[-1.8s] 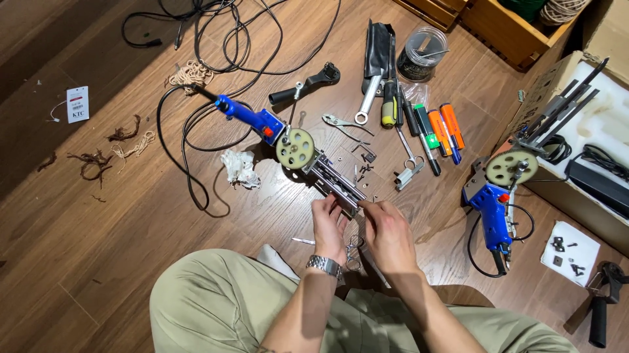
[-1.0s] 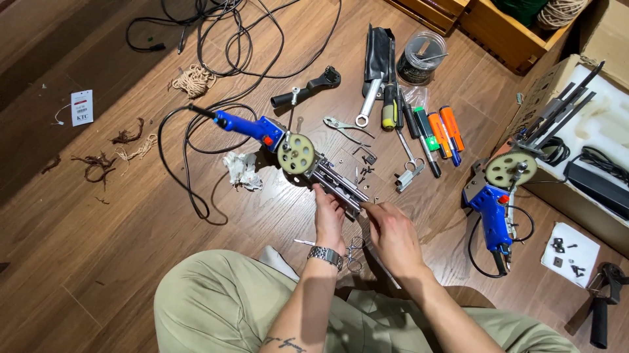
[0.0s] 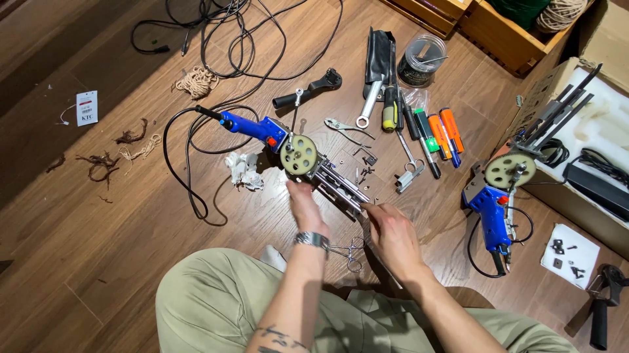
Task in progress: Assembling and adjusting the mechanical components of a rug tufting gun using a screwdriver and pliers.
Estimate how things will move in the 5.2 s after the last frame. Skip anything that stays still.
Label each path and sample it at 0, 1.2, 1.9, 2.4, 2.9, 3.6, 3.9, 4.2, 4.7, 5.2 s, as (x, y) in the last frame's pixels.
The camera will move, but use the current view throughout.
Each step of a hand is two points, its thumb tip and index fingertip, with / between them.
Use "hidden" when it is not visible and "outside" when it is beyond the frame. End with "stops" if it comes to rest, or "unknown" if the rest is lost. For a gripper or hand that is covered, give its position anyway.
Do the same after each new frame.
blue tufting gun with exposed rails: (299, 155) (298, 152) (298, 153) (297, 151) (303, 141) stops
crumpled white tissue: (244, 171) (292, 190) (309, 210) (331, 178) stops
left hand: (287, 183)/(310, 183) (284, 183)/(277, 185) (304, 163)/(304, 182) (301, 143)/(303, 156) (308, 134)/(306, 153) (319, 130)/(315, 152) (316, 136)/(311, 157) (315, 136)/(310, 158) (315, 129)/(314, 152) (312, 127)/(312, 150)
right hand: (370, 224)/(361, 212) (370, 220)/(360, 209) (371, 214)/(360, 206) (372, 213)/(361, 205) (375, 209)/(363, 198) (376, 209)/(369, 200) (375, 210)/(368, 201) (372, 211)/(374, 204) (372, 213)/(378, 204) (370, 209)/(376, 191)

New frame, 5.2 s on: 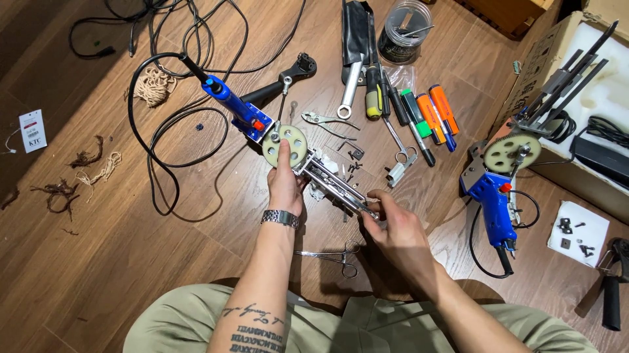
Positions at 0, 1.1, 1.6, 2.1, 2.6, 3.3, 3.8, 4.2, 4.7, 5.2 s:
steel locking forceps: (330, 257) (330, 257) (330, 257) (330, 257) (330, 257) (339, 264) (417, 212) (423, 207) (400, 247) (419, 250)
left hand: (287, 133)/(292, 154) (283, 133)/(289, 159) (282, 131)/(287, 156) (282, 130)/(288, 156) (281, 142)/(286, 149) stops
right hand: (362, 216)/(367, 195) (400, 136)/(397, 133) (399, 150)/(402, 141) (373, 166)/(373, 160) (339, 289)/(336, 236) (357, 282)/(352, 280) (426, 246)/(414, 231) (423, 238)/(411, 233) (432, 256)/(407, 255) (431, 276)/(429, 292)

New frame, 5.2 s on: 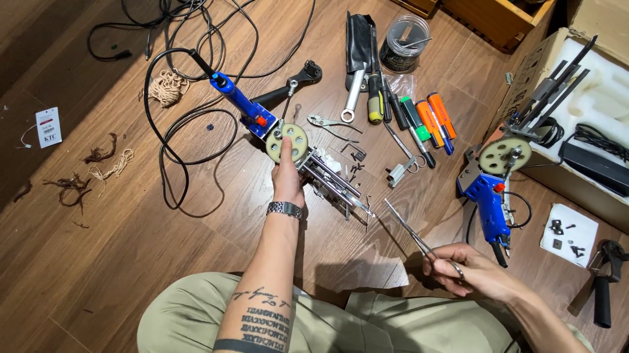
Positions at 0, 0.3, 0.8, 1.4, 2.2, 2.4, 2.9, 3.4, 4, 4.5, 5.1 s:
steel locking forceps: (420, 241) (409, 242) (402, 245) (399, 244) (395, 246) (393, 248) (389, 253) (388, 253) stops
left hand: (288, 138)/(291, 147) (288, 138)/(291, 147) (288, 138)/(291, 149) (287, 139)/(291, 148) (288, 138)/(293, 149) (289, 139)/(295, 147) (290, 140)/(298, 148) (296, 142)/(301, 150) (293, 146)/(288, 161) (394, 239)/(396, 259) (402, 255)/(412, 265)
right hand: (431, 264)/(429, 281) (419, 266)/(421, 279) (411, 270)/(425, 284) (408, 272)/(426, 286) (404, 276)/(419, 289) (403, 277)/(421, 288) (399, 282)/(413, 290) (400, 284)/(412, 294) (397, 284)/(403, 294) (401, 286)/(398, 296) (402, 291)/(396, 296)

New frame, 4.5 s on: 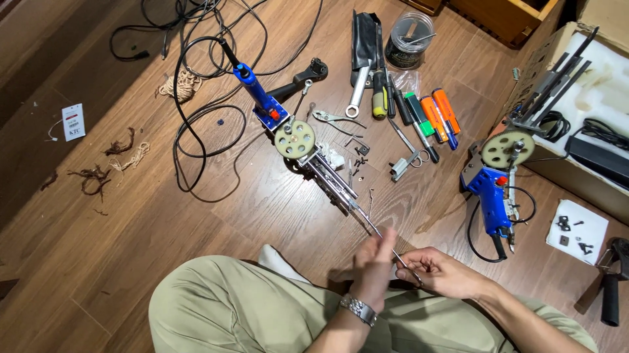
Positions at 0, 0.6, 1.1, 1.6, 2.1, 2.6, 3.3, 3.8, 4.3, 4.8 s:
steel locking forceps: (385, 245) (384, 246) (386, 246) (386, 265) (383, 270) (382, 273) (381, 275) (380, 275) (381, 272) (370, 257)
left hand: (391, 227)/(394, 246) (400, 243)/(411, 253) (401, 244)/(411, 254) (362, 223)/(377, 236) (354, 228)/(372, 242) (354, 228)/(371, 240) (355, 229)/(372, 244) (356, 230)/(373, 243) (356, 229)/(373, 241) (417, 273)/(399, 278)
right hand: (399, 274)/(396, 283) (400, 279)/(394, 284) (401, 281)/(393, 286) (388, 290)/(391, 298) (383, 295)/(381, 297) (382, 295)/(378, 295) (391, 299)/(377, 283) (389, 300)/(375, 289) (395, 297)/(379, 289) (403, 298)/(375, 290)

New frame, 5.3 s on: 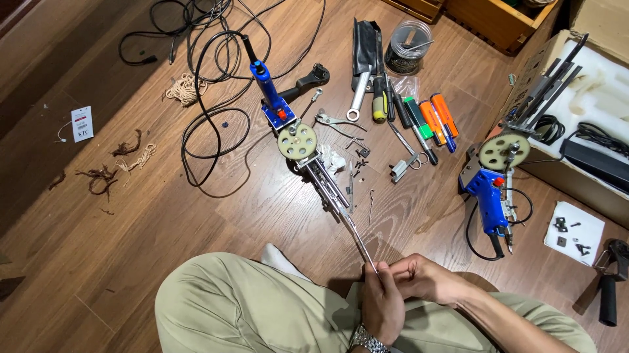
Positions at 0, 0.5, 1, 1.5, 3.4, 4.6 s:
blue tufting gun with exposed rails: (297, 141) (290, 146) (291, 143) (297, 144) (291, 129) (290, 129)
steel locking forceps: (366, 254) (362, 254) (362, 252) (366, 252) (357, 236) (357, 233)
left hand: (381, 264)/(387, 272) (376, 267)/(384, 270) (376, 267)/(376, 261) (381, 268)/(375, 262) (368, 253)/(367, 249) (385, 259)/(368, 250)
right hand: (385, 293)/(378, 296) (388, 289)/(381, 293) (393, 244)/(383, 245) (374, 165)/(368, 166) (356, 181)/(355, 178) (332, 195)/(329, 179)

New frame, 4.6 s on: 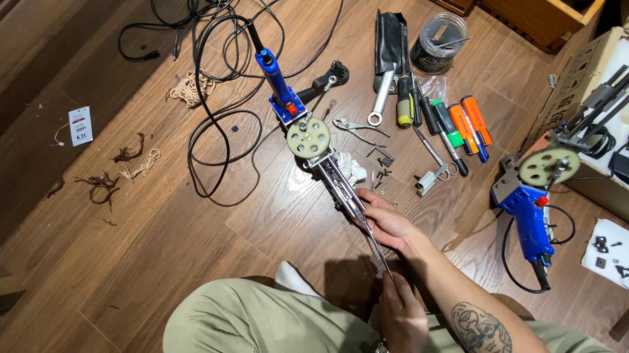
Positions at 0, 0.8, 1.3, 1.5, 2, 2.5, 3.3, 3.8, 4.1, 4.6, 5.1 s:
yellow and black screwdriver: (404, 101) (404, 101) (404, 101) (404, 101) (404, 101) (406, 104) (454, 193) (456, 268) (454, 265) (459, 255) (447, 263)
left hand: (412, 285)/(394, 274) (395, 278)/(387, 272) (393, 277)/(388, 267) (392, 279)/(383, 270) (393, 281)/(384, 272) (394, 280)/(392, 274) (395, 289)/(399, 286) (391, 286)/(380, 271) (391, 282)/(375, 270) stops
right hand: (354, 213)/(350, 194) (382, 198)/(378, 184) (392, 204)/(388, 199) (384, 214)/(382, 211) (385, 214)/(382, 209) (408, 99)/(414, 98) (457, 201)/(445, 198) (454, 284)/(469, 288) (451, 280)/(466, 277) (455, 269)/(470, 271) (442, 281)/(464, 282)

